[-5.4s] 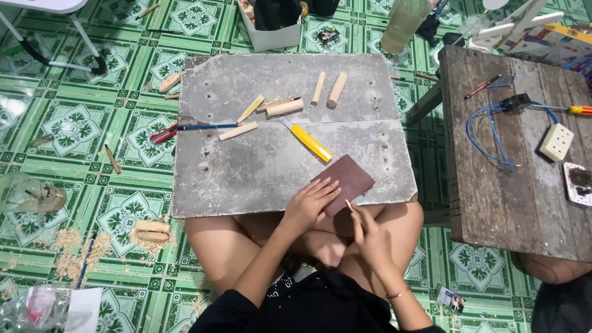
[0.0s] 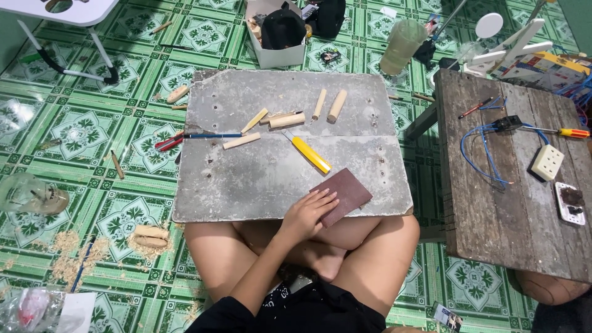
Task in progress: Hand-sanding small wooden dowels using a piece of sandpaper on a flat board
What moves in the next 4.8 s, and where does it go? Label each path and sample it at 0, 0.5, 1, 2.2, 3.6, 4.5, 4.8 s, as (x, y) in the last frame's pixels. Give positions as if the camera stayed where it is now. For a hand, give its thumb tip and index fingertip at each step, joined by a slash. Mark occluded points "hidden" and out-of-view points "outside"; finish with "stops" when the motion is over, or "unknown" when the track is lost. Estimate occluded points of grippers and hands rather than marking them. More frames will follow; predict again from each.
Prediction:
small tapered wooden dowel: hidden hidden outside hidden (341, 232) (337, 227) (335, 226)

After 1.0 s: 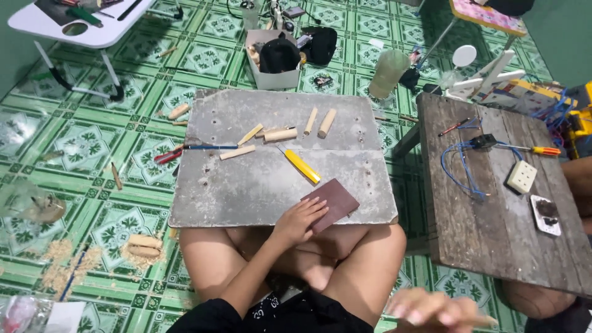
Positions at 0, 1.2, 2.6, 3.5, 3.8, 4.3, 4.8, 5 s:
small tapered wooden dowel: (483, 321) hidden (330, 234) (326, 229) (324, 228) (329, 225) (335, 222) (335, 221)
right hand: (467, 327)/(442, 323) (449, 315)/outside (327, 237)/(327, 230) (324, 233)/(326, 228) (325, 234)/(326, 229) (329, 231)/(328, 227) (335, 228)/(336, 228) (334, 226)/(335, 225)

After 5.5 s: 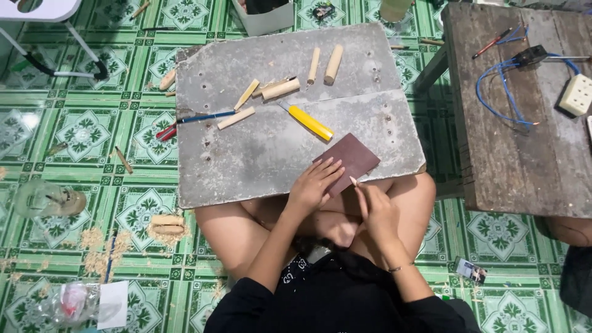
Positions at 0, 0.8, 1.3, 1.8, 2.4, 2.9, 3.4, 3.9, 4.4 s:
small tapered wooden dowel: (355, 183) (351, 189) (354, 187) (345, 191) (350, 192) (357, 184) (355, 182) (346, 191) (346, 191)
right hand: (356, 190)/(359, 188) (353, 197)/(352, 191) (354, 194)/(357, 190) (345, 199)/(350, 199) (344, 198)/(351, 195) (357, 192)/(363, 193) (355, 190)/(365, 194) (344, 201)/(350, 197) (344, 201)/(349, 196)

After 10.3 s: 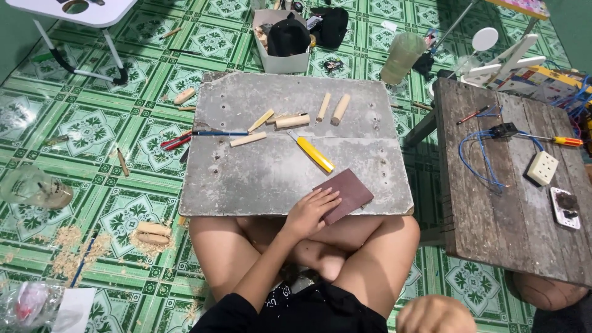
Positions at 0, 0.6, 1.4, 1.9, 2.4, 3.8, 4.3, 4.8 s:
small tapered wooden dowel: hidden (350, 227) (346, 218) (352, 216) (350, 218) (339, 223) (344, 220) (339, 221)
right hand: outside (355, 233)/(345, 230) (348, 222)/(344, 219) (355, 221)/(346, 213) (349, 223)/(345, 213) (342, 229)/(343, 228) stops

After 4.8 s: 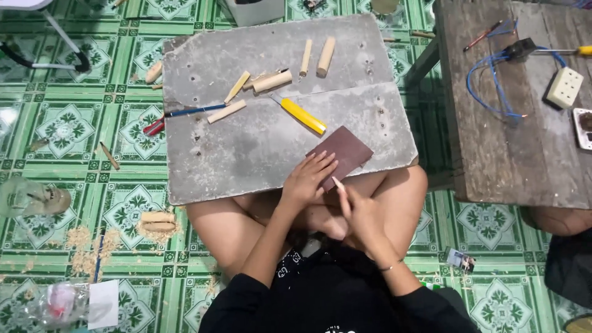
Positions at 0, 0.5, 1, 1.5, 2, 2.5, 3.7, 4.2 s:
small tapered wooden dowel: (339, 185) (347, 183) (343, 186) (352, 178) (350, 183) (354, 178) (352, 179) (363, 173)
right hand: (340, 191)/(342, 189) (349, 186)/(343, 187) (343, 193)/(345, 186) (351, 185)/(352, 180) (350, 191)/(352, 184) (355, 186)/(357, 179) (350, 187)/(348, 182) (359, 186)/(358, 179)

